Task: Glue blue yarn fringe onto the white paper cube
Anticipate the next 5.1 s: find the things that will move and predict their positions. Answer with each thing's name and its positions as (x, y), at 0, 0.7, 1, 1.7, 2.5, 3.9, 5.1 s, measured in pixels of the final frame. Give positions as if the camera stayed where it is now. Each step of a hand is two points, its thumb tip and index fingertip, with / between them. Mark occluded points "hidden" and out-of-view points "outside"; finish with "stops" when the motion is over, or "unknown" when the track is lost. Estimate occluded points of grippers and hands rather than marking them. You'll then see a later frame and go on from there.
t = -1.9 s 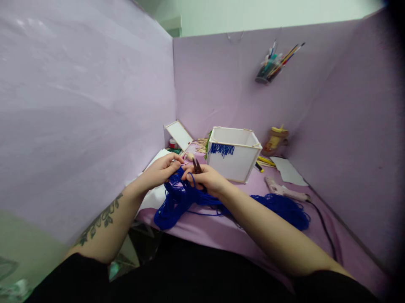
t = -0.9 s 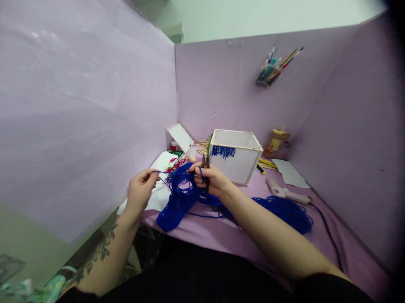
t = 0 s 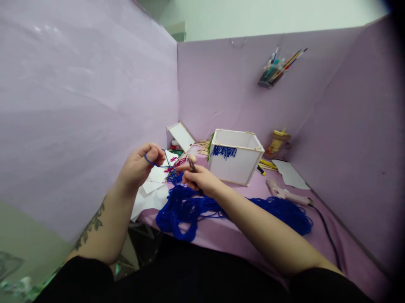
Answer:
large skein of blue yarn: (206, 207) (222, 209) (222, 208) (222, 207) (223, 206) (214, 206) (213, 203)
black thread snips: (194, 170) (198, 201) (199, 201) (199, 203) (191, 198) (198, 175) (215, 165)
length of blue yarn: (158, 157) (132, 221) (132, 229) (131, 264) (130, 275) (134, 260) (206, 176)
left hand: (158, 149)/(159, 156) (134, 222)/(139, 229) (137, 241)/(144, 241) outside/(149, 298) outside (153, 238)/(165, 239) (206, 177)/(206, 167)
right hand: (184, 174)/(176, 170) (199, 205)/(194, 206) (197, 203)/(193, 209) (199, 206)/(194, 208) (188, 201)/(189, 204) (194, 183)/(193, 182) (203, 170)/(208, 167)

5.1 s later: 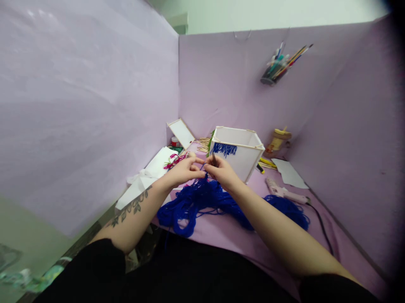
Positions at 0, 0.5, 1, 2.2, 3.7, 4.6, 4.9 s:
large skein of blue yarn: (212, 199) (221, 201) (221, 201) (221, 201) (221, 201) (228, 198) (228, 198)
black thread snips: (215, 162) (231, 169) (259, 170) (283, 172) (237, 171) (250, 171) (256, 170)
length of blue yarn: (206, 173) (205, 164) (221, 164) (237, 148) (204, 162) (214, 165) (206, 165)
left hand: (206, 174)/(205, 164) (192, 166)/(191, 165) (196, 169)/(194, 169) (208, 138)/(210, 134) (208, 153)/(205, 156) (195, 161)/(195, 159) (187, 156)/(187, 154)
right hand: (203, 167)/(208, 164) (220, 165)/(225, 165) (260, 155)/(254, 156) (273, 164)/(276, 160) (228, 177)/(225, 171) (243, 177)/(242, 172) (248, 177)/(247, 171)

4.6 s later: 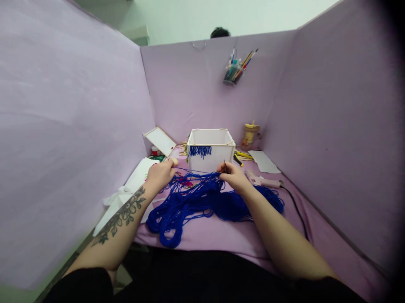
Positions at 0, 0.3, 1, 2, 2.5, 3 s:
black thread snips: (225, 169) (230, 168) (226, 165) hidden hidden (266, 134)
length of blue yarn: (193, 170) (185, 171) (170, 148) (265, 91) (365, 31) (230, 94)
left hand: (174, 169)/(175, 167) (166, 166)/(166, 164) (168, 133)/(169, 127) (191, 206)/(194, 202) (256, 109)/(260, 118) unknown
right hand: (221, 177)/(219, 172) (224, 175)/(223, 170) (213, 165)/(208, 163) unknown

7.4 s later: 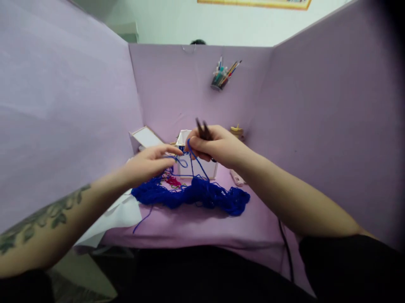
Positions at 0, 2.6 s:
black thread snips: (205, 135) (218, 176)
length of blue yarn: (185, 158) (139, 124)
left hand: (183, 165)/(187, 160) (155, 141)/(160, 142)
right hand: (184, 139)/(189, 147) (204, 185)/(204, 188)

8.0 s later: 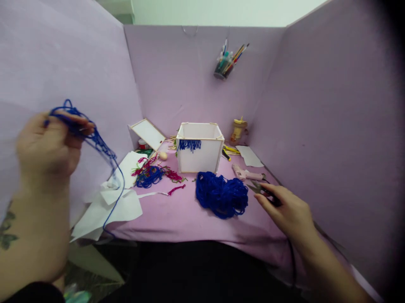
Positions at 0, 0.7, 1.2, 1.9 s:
large skein of blue yarn: (220, 194) (220, 194) (243, 181) (202, 173)
black thread snips: (266, 194) (249, 191) stops
length of blue yarn: (85, 130) (147, 177) stops
left hand: (66, 113)/(82, 113) (195, 185)/(201, 184) (216, 180)/(220, 179) (147, 121)/(143, 122)
right hand: (258, 194)/(258, 185) (239, 193)/(235, 175) (268, 180)/(268, 161) (260, 192)/(253, 177)

